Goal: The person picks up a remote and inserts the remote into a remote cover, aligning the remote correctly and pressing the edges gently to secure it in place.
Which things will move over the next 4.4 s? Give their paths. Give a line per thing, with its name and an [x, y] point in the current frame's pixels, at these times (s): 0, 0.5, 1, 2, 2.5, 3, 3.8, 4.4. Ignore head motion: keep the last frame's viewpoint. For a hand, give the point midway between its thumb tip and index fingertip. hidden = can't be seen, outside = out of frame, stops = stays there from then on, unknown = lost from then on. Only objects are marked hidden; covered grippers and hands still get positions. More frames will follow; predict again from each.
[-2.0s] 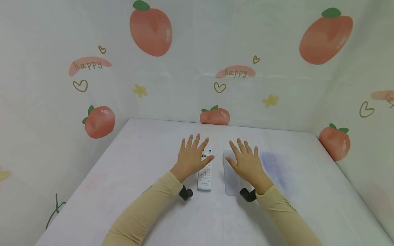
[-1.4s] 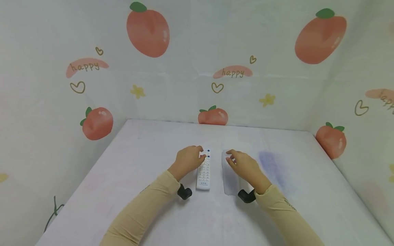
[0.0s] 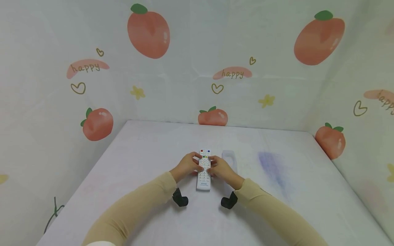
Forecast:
white remote control: [204, 169] [203, 169] [205, 163] [211, 153] [210, 157] stops
left hand: [201, 165] [201, 164] [201, 158] [204, 157] [204, 155] stops
right hand: [206, 166] [206, 166] [208, 164] [214, 154] [214, 151] [215, 153] [215, 155] [223, 151]

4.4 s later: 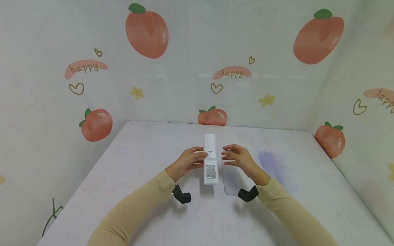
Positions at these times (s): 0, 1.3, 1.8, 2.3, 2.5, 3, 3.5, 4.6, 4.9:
white remote control: [211, 159] [211, 158] [212, 155] [215, 140] [216, 139] [218, 144] [220, 144] [222, 149] [223, 151]
left hand: [205, 153] [205, 153] [206, 150] [207, 138] [208, 138] [211, 142] [214, 142] [216, 146] [218, 147]
right hand: [223, 151] [233, 159] stops

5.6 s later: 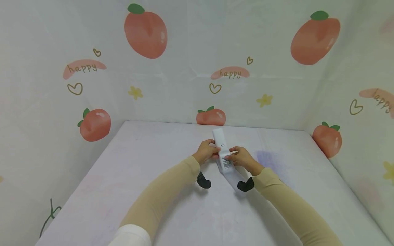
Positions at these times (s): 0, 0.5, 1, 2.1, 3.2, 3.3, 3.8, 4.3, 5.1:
white remote control: [223, 150] [225, 144] [229, 137] [230, 138] [221, 140] [220, 141] [222, 142] [226, 140] [225, 140]
translucent silicone remote cover: [232, 176] [230, 173] [228, 168] [224, 167] [220, 168] [220, 169] [223, 169] stops
right hand: [226, 155] [227, 150] [229, 143] [230, 145] [227, 149] [228, 150] [226, 146] stops

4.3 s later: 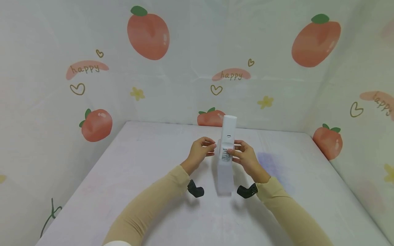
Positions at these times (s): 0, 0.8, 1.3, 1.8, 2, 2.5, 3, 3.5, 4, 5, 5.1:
white remote control: [227, 141] [227, 141] [225, 141] [223, 142] [219, 137] [220, 141] [220, 141] [226, 141] [225, 143] [222, 144] [221, 143]

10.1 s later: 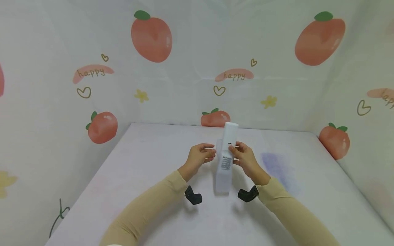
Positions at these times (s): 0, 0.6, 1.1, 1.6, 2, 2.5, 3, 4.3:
white remote control: [228, 148] [223, 150] [226, 149] [223, 148] [220, 147] [221, 148] [222, 149] [224, 148]

